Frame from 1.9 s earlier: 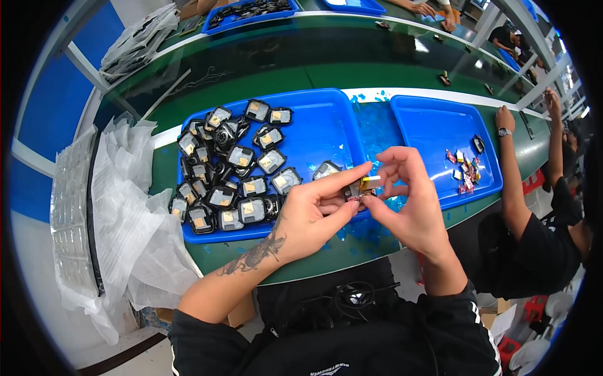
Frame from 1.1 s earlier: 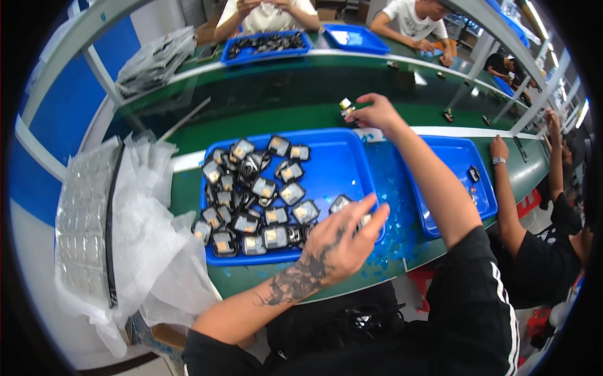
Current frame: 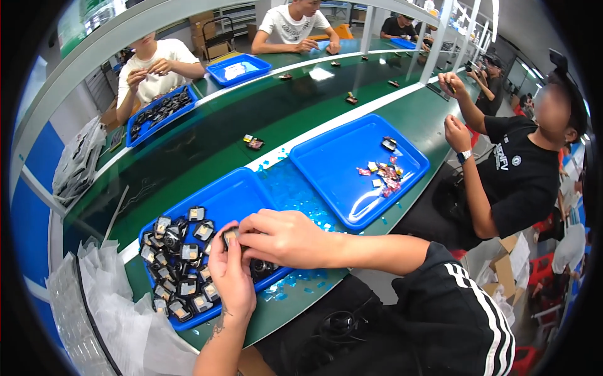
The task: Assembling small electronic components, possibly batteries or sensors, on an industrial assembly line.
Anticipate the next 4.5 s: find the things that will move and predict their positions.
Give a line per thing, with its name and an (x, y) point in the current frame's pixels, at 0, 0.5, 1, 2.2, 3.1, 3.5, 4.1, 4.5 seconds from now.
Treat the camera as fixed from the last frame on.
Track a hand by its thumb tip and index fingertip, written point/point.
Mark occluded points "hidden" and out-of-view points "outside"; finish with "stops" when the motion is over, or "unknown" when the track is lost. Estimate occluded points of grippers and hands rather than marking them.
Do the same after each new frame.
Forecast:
black watch housing: (231, 238) (261, 248) (267, 241) (264, 252) (257, 253) (248, 246) (264, 253) (268, 242)
red circuit board with battery: hidden (395, 170) (406, 146) (282, 242) (286, 241) (272, 246) (267, 265) (278, 265)
left hand: (230, 238)/(230, 224) (255, 243)/(251, 239) (260, 241)/(262, 231) (294, 262)/(291, 256) (279, 251)/(280, 236) (247, 250)/(235, 235) (252, 261)/(242, 243) (273, 251)/(271, 227)
right hand: (255, 248)/(249, 238) (390, 166)/(390, 162) (403, 149)/(403, 145) (287, 250)/(292, 243) (292, 234)/(287, 230) (285, 252)/(278, 249) (265, 252)/(263, 245) (292, 250)/(289, 242)

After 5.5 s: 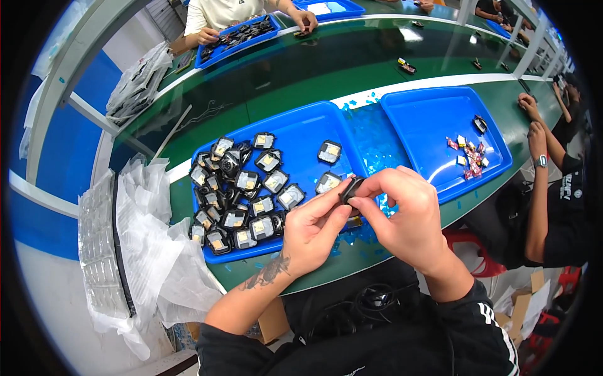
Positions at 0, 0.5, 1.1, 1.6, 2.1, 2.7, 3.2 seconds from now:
black watch housing: (351, 191) (356, 191) (345, 188) (355, 206) (357, 196) (333, 127) (342, 81)
red circuit board with battery: (353, 218) (353, 223) (353, 214) (364, 215) (348, 201) (327, 138) (334, 80)
left hand: (346, 210)/(350, 180) (342, 204)/(350, 178) (346, 209)/(357, 186) (361, 224)/(367, 211) (354, 212)/(359, 187) (338, 198)/(291, 152) (358, 215)/(340, 173)
right hand: (362, 199)/(368, 196) (360, 196)/(380, 190) (369, 210)/(365, 197) (374, 219)/(377, 206) (364, 206)/(377, 182) (342, 129)/(341, 103) (341, 81)/(349, 69)

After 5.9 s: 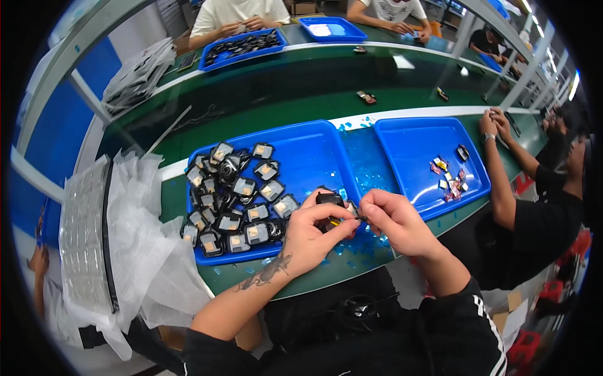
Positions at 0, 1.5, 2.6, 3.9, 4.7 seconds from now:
black watch housing: (329, 201) (339, 202) (312, 198) (355, 201) (367, 222)
red circuit board with battery: (347, 215) (362, 210) (342, 213) (361, 227) (373, 245)
left hand: (357, 230)/(357, 220) (355, 216)/(353, 193) (320, 198)/(315, 181) (350, 220)/(355, 191) (353, 232)/(364, 205)
right hand: (368, 210)/(366, 219) (374, 199)/(369, 190) (352, 209)/(352, 202) (364, 211)/(366, 207) (365, 225)/(391, 205)

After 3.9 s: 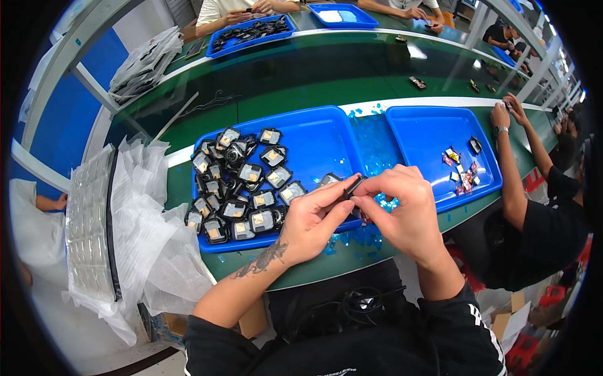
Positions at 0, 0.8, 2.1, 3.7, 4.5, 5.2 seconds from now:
black watch housing: (353, 187) (367, 208) (347, 193) (359, 204) (353, 92) (371, 88)
red circuit board with battery: (359, 214) (372, 232) (368, 207) (364, 220) (344, 93) (363, 85)
left hand: (348, 207)/(354, 176) (350, 219)/(362, 191) (354, 212)/(363, 195) (357, 216)/(367, 189) (356, 227)/(371, 218) (347, 222)/(356, 202)
right hand: (362, 197)/(364, 193) (363, 211)/(389, 191) (376, 211)/(373, 201) (370, 206)/(380, 181) (349, 97)/(359, 84) (334, 177)/(336, 165)

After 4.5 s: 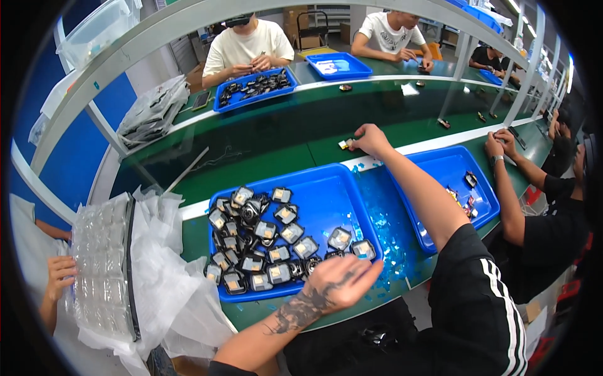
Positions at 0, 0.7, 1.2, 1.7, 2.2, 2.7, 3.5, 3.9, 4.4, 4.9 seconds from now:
black watch housing: (353, 144) (391, 155) stops
red circuit board with battery: (345, 145) (385, 149) stops
black watch housing: (340, 239) (342, 237) (350, 245) (356, 246) (359, 246) (350, 237) (338, 241) (354, 246) (333, 240) (330, 234)
red circuit board with battery: hidden hidden hidden hidden (456, 176) (387, 257) (362, 243) (373, 255) (367, 256) (355, 251)
left hand: (365, 272)/(378, 263) (356, 268)/(364, 251) (336, 238)/(336, 228) (337, 238)/(339, 232) (341, 242)/(343, 230) (374, 264)/(371, 241) (362, 250)/(363, 246) (367, 254)/(374, 251) (342, 234)/(343, 217) (322, 222)/(326, 212)
right hand: (350, 148)/(357, 134) (341, 227)/(342, 216) (444, 177)/(444, 173) (468, 179)/(468, 175) (462, 177)/(464, 173) (404, 245)/(402, 238) (394, 231)/(389, 227) (377, 249)/(370, 243) (408, 193)/(409, 198) (362, 262)/(359, 254)

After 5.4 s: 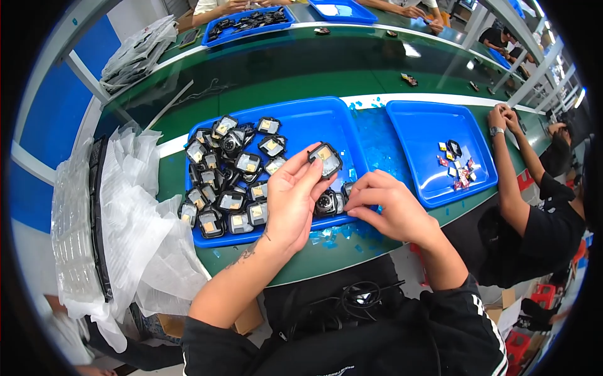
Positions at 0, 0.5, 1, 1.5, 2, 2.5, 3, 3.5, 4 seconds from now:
black watch housing: (325, 161) (344, 167) (356, 173) (356, 173) (363, 180) (362, 180) (351, 168) (351, 202) (365, 207)
red circuit board with battery: (349, 197) (367, 183) (366, 205) (361, 206) (364, 213) (356, 208) (357, 193) hidden hidden
left hand: (317, 159)/(321, 146) (337, 171)/(342, 153) (350, 191)/(353, 162) (348, 192)/(352, 165) (350, 198)/(355, 170) (347, 193)/(349, 166) (342, 181)/(337, 149) (337, 209)/(349, 195) (353, 232)/(365, 217)
right hand: (355, 212)/(351, 203) (388, 189)/(383, 174) (366, 186)/(365, 175) (361, 186)/(362, 181) (365, 192)/(380, 188) (354, 186)/(377, 170) (373, 204)/(376, 177) (364, 221)/(370, 219) (368, 237)/(372, 232)

